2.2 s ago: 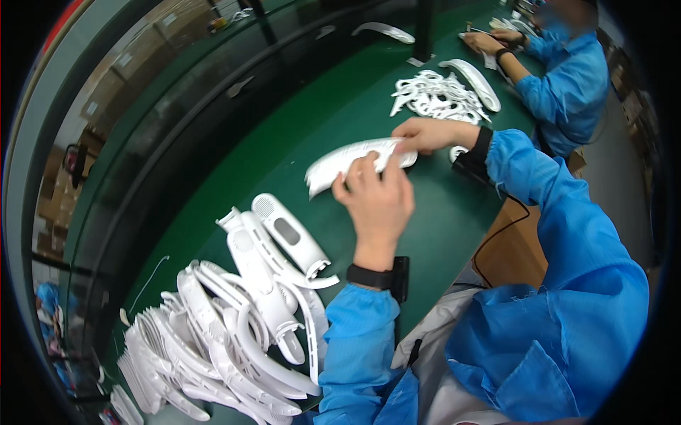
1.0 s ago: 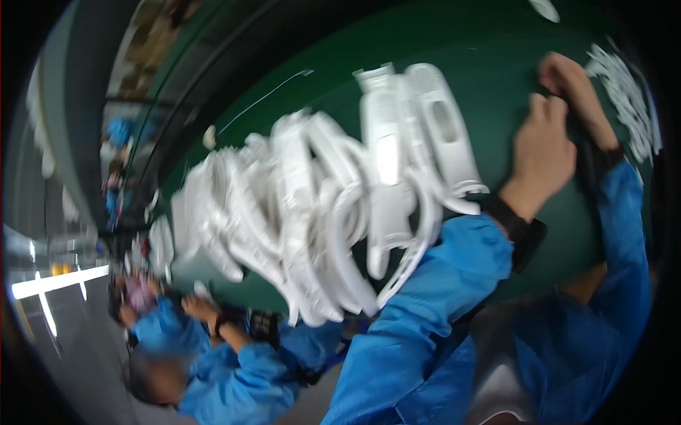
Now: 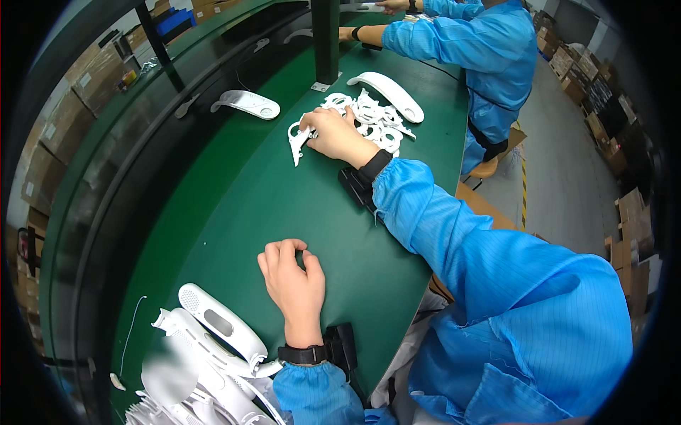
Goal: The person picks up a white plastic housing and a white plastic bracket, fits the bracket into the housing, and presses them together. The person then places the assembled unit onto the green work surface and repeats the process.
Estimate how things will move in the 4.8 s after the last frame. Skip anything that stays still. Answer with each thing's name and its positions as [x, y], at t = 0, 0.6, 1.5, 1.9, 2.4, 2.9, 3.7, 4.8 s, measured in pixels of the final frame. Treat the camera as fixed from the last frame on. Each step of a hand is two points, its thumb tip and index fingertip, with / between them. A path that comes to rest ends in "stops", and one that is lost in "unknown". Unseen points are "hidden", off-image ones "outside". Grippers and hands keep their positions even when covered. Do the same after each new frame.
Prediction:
white plastic ring bracket: [297, 139] [275, 172] [274, 213] [271, 211] [255, 188] [257, 189] [255, 168] [258, 195]
left hand: [304, 255]/[302, 250] [302, 260]/[301, 255] [319, 239]/[311, 235] [316, 240]/[309, 236] [306, 241]/[294, 233] [309, 239]/[294, 229] [311, 237]/[304, 233] [311, 239]/[306, 238]
right hand: [313, 146]/[305, 132] [279, 178]/[291, 160] [285, 205]/[290, 195] [292, 204]/[286, 193] [266, 180]/[287, 194] [272, 179]/[287, 185] [269, 168]/[284, 179] [268, 186]/[269, 184]

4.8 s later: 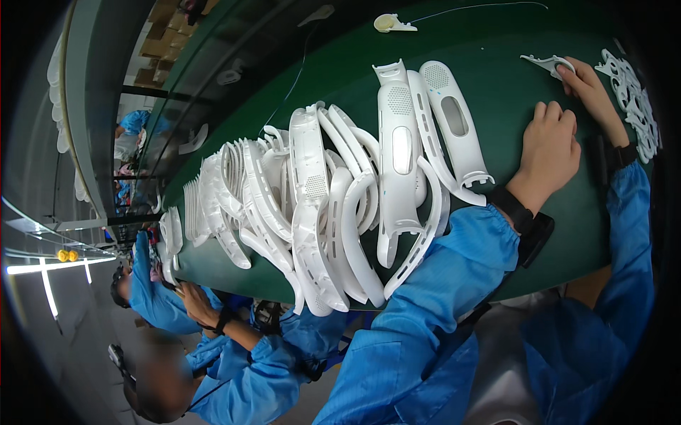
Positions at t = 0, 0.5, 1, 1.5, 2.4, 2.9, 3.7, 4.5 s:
white plastic ring bracket: [549, 65] [552, 65] [549, 68] [548, 66] [574, 40] outside outside [630, 167]
white curved plastic housing: [229, 75] [229, 75] [229, 75] [229, 75] [229, 75] [229, 75] [215, 47] [593, 120]
left hand: [569, 139]/[568, 134] [571, 139]/[571, 133] [569, 141]/[569, 134] [567, 140]/[567, 133] [569, 137]/[568, 133] [579, 135]/[580, 126] [576, 126]/[577, 113] [560, 88]/[535, 60]
right hand: [558, 67]/[553, 66] [558, 67]/[563, 80] [557, 74]/[563, 86] [557, 71]/[559, 81] [583, 34]/[579, 47] outside [333, 0]/outside [617, 183]/[598, 195]

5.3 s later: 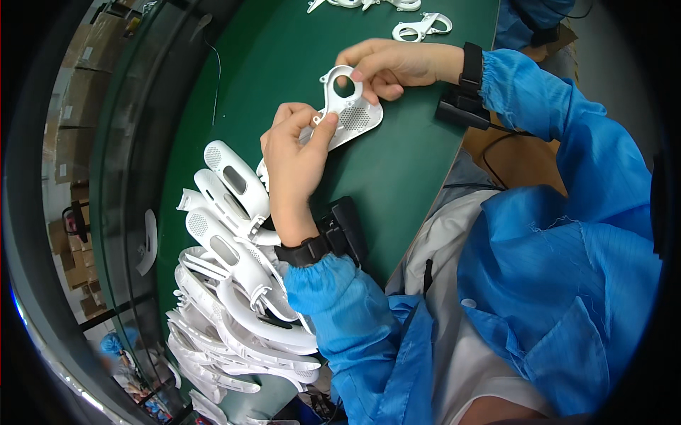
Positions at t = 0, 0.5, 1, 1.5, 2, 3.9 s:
white plastic ring bracket: [338, 93] [343, 119] [350, 131] [344, 122] hidden hidden
white curved plastic housing: [325, 132] [311, 138] [323, 128] [333, 130] [230, 55] outside
white curved plastic housing: [149, 242] [149, 242] [149, 242] [149, 242] [149, 242] [328, 95]
left hand: [333, 117]/[320, 125] [345, 135]/[329, 132] [353, 144]/[338, 139] [348, 137]/[325, 119] [325, 110]/[316, 105] [309, 113]/[298, 92]
right hand: [351, 79]/[358, 97] [364, 125]/[373, 113] [368, 126]/[356, 106] [351, 128]/[362, 109] [271, 41]/[282, 44] [404, 27]/[386, 14]

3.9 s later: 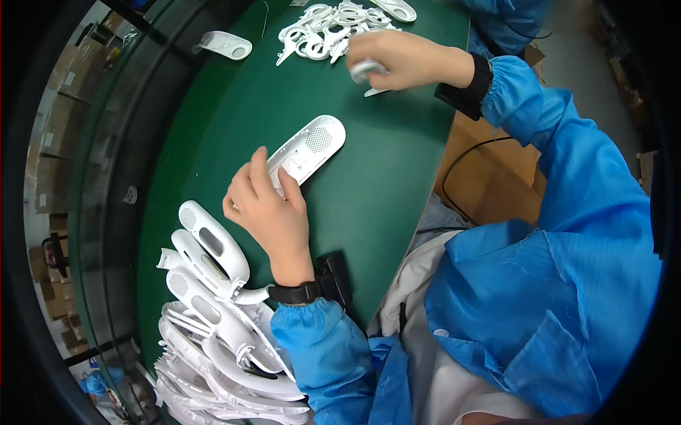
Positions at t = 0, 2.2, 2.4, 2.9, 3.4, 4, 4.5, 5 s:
white curved plastic housing: [298, 157] [269, 188] [225, 110] [150, 116] stops
white plastic ring bracket: [367, 71] [299, 135] hidden hidden hidden hidden hidden hidden
white plastic ring bracket: hidden hidden hidden hidden hidden [330, 31] outside [123, 231]
left hand: [280, 176]/[268, 156] [306, 150]/[281, 133] [321, 152]/[291, 132] [332, 162]/[320, 157] [337, 156]/[326, 152] [323, 159]/[321, 159] [340, 149]/[332, 145] [338, 149]/[331, 144]
right hand: [373, 81]/[355, 68] [307, 142]/[310, 127] [286, 79]/[304, 85] [246, 83]/[241, 84] [252, 98]/[253, 99] [359, 32]/[326, 21] outside [131, 235]/[119, 233]

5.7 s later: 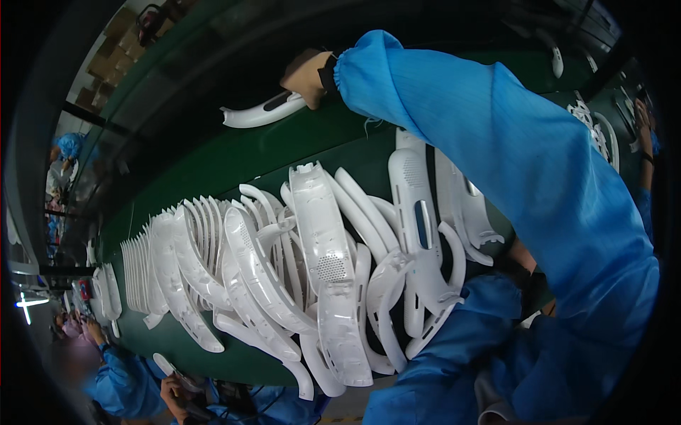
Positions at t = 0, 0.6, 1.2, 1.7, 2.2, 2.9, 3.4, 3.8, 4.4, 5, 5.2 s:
white curved plastic housing: [265, 112] [563, 82] [593, 221] [590, 217] [589, 217] [578, 215] [579, 212] [586, 218] [621, 193] [559, 131] [559, 131]
white plastic ring bracket: [455, 63] [510, 73] [555, 217] [561, 194] [559, 196] [549, 206] [546, 193] [545, 191] hidden hidden hidden
left hand: [248, 363]/[247, 361] [548, 204]/[546, 204] [548, 186]/[554, 174] [556, 202]/[547, 196] [552, 198]/[542, 194] [548, 215]/[546, 200] [541, 198]/[537, 181] [543, 198]/[538, 179] [541, 192]/[541, 185] stops
right hand: [320, 103]/[304, 91] [511, 80]/[505, 65] [558, 228]/[556, 208] [557, 207]/[554, 194] [561, 205]/[559, 193] [553, 215]/[554, 192] [549, 207]/[553, 201] [548, 198]/[552, 196] [555, 155]/[548, 158] [573, 147]/[570, 130] [592, 197]/[590, 174]

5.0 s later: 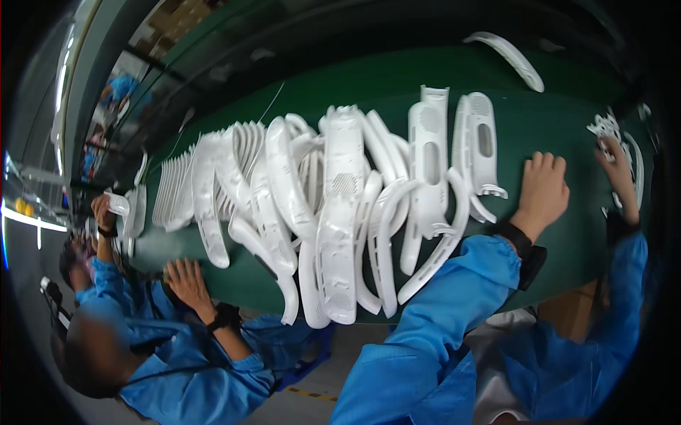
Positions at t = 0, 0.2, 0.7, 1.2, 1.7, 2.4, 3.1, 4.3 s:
white plastic ring bracket: [616, 202] [616, 202] [612, 200] [610, 159] [544, 120] [541, 121] [549, 102] [400, 0]
left hand: [560, 183]/[560, 172] [559, 185]/[558, 175] [559, 190]/[559, 184] [560, 192]/[559, 184] [560, 192]/[557, 177] [556, 193]/[555, 186] [559, 192]/[559, 183] [566, 172]/[566, 162]
right hand: [600, 154]/[599, 138] [615, 215]/[616, 190] [618, 206]/[617, 195] [611, 168]/[611, 151] [545, 112]/[541, 112] [538, 125]/[532, 113] [550, 111]/[548, 107] [425, 4]/outside

